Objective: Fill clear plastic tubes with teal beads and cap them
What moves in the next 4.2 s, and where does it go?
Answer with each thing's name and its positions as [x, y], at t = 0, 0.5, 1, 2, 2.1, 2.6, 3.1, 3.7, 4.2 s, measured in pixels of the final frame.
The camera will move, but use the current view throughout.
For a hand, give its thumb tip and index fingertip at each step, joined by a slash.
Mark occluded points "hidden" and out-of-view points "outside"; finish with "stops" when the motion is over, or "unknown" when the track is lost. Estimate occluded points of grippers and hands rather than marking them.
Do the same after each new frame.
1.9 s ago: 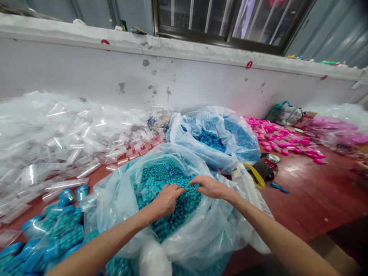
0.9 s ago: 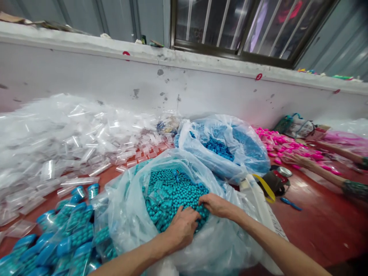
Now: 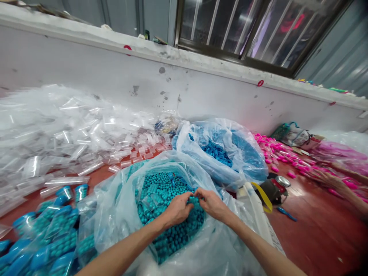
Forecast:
clear plastic tube: [189, 202] [169, 201] [156, 189] [163, 196] [163, 196] [162, 198] [159, 199] [159, 198] [162, 203]
blue tube cap: hidden hidden hidden [172, 184] [169, 183] [165, 188] [163, 191] stops
left hand: [191, 206]/[195, 199] [176, 198]/[175, 198] [166, 186]/[165, 187] [170, 193]/[169, 191] [170, 193]/[169, 191] [168, 190]/[168, 182] [167, 190]/[167, 185] [164, 190]/[165, 186] [168, 191]/[168, 187]
right hand: [201, 199]/[193, 197] [179, 202]/[179, 197] [174, 179]/[173, 177] [175, 187]/[174, 187] [174, 188]/[174, 187] [172, 187]/[169, 191] [171, 192]/[167, 195] [167, 193]/[167, 174] [157, 213]/[160, 185]

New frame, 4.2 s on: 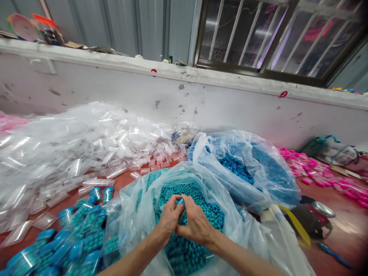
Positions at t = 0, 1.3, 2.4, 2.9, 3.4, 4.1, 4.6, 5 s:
clear plastic tube: [181, 215] [105, 200] hidden hidden hidden hidden hidden hidden
blue tube cap: [180, 203] [111, 191] hidden hidden hidden hidden hidden hidden
clear plastic tube: hidden hidden [172, 199] [177, 203] [177, 207] [182, 207] [179, 210] [179, 209]
blue tube cap: hidden hidden hidden hidden [193, 205] [185, 199] stops
left hand: [186, 203]/[185, 199] [160, 196]/[171, 192] [179, 195]/[178, 193] [184, 197]/[182, 196] [184, 204]/[183, 201] [188, 203]/[184, 193] [186, 200]/[183, 197] [186, 203]/[184, 195]
right hand: [175, 225]/[178, 196] [177, 194]/[169, 195] [196, 194]/[195, 196] [201, 203]/[195, 197] [194, 204]/[195, 206] [188, 196]/[188, 200] [189, 212]/[184, 204] [188, 201]/[185, 191]

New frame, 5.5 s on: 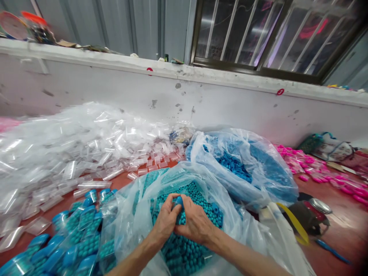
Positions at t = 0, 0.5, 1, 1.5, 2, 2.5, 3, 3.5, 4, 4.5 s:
clear plastic tube: [180, 215] [142, 201] [87, 214] [87, 214] [87, 214] [87, 214] [87, 214] [87, 214] [87, 214] hidden
blue tube cap: [178, 202] [151, 195] [100, 210] [100, 210] [100, 210] [100, 210] [100, 210] [100, 210] [100, 210] hidden
clear plastic tube: hidden hidden hidden hidden [205, 202] [189, 193] [185, 202] [188, 209] [182, 205] [180, 208]
blue tube cap: hidden hidden hidden [207, 198] [216, 201] [196, 218] [191, 195] [193, 201] [185, 197] [183, 199]
left hand: [182, 204]/[182, 197] [150, 198]/[151, 190] [182, 201]/[185, 197] unknown
right hand: [176, 224]/[178, 197] [189, 205]/[185, 196] [199, 211]/[196, 205] [211, 204]/[210, 202] [217, 206]/[213, 200] [201, 217]/[201, 215] [195, 192]/[190, 189] [194, 201]/[187, 199] [193, 196]/[191, 187] [176, 219]/[180, 192]

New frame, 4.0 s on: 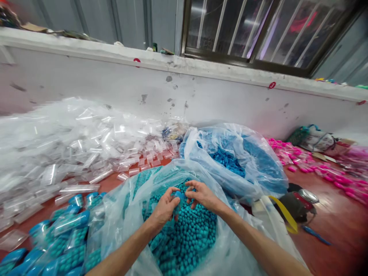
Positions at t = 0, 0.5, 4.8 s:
left hand: [182, 196]/[181, 192] [182, 202]/[177, 193] [190, 177]/[189, 177]
right hand: [186, 196]/[185, 186] [169, 222]/[173, 192] unknown

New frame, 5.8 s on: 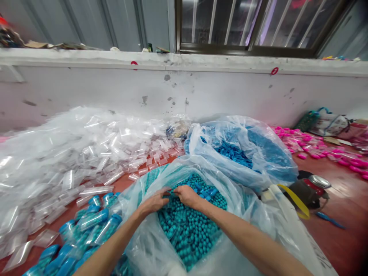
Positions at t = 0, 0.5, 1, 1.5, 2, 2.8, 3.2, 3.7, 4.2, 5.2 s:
clear plastic tube: [166, 196] [165, 190] [172, 185] [168, 192] [173, 194] [174, 196] [174, 195] [174, 199] [152, 202] [101, 210]
blue tube cap: hidden hidden hidden hidden [181, 188] [177, 187] [173, 186] [171, 189] [152, 193] [110, 200]
left hand: [167, 201]/[174, 190] [168, 190]/[171, 189] [175, 190]/[176, 189] [174, 184]/[174, 184] [181, 193]/[180, 193] [180, 187]/[179, 184] [179, 186]/[177, 179] unknown
right hand: [177, 195]/[173, 197] [173, 183]/[168, 182] [174, 169]/[171, 173] [185, 198]/[180, 199] [186, 189]/[179, 191] [186, 191]/[180, 188] [173, 207]/[173, 182] [169, 212]/[168, 184] [173, 210]/[172, 201] unknown

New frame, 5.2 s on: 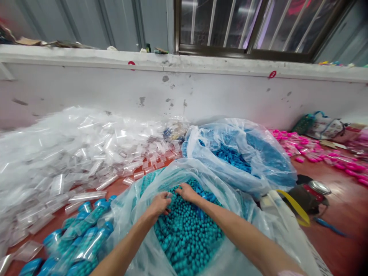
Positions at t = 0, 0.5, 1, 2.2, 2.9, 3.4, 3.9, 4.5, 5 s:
clear plastic tube: [167, 199] [178, 203] [175, 206] [169, 204] [173, 204] [171, 206] [173, 208] [168, 212] [170, 212]
blue tube cap: hidden hidden hidden hidden hidden hidden [176, 198] [169, 201] [169, 200]
left hand: [174, 200]/[173, 197] [187, 197]/[185, 198] [179, 199]/[179, 195] [176, 199]/[175, 197] [178, 197]/[179, 191] [178, 201]/[176, 197] [180, 201]/[178, 193] [176, 202]/[173, 196] [175, 200]/[174, 191]

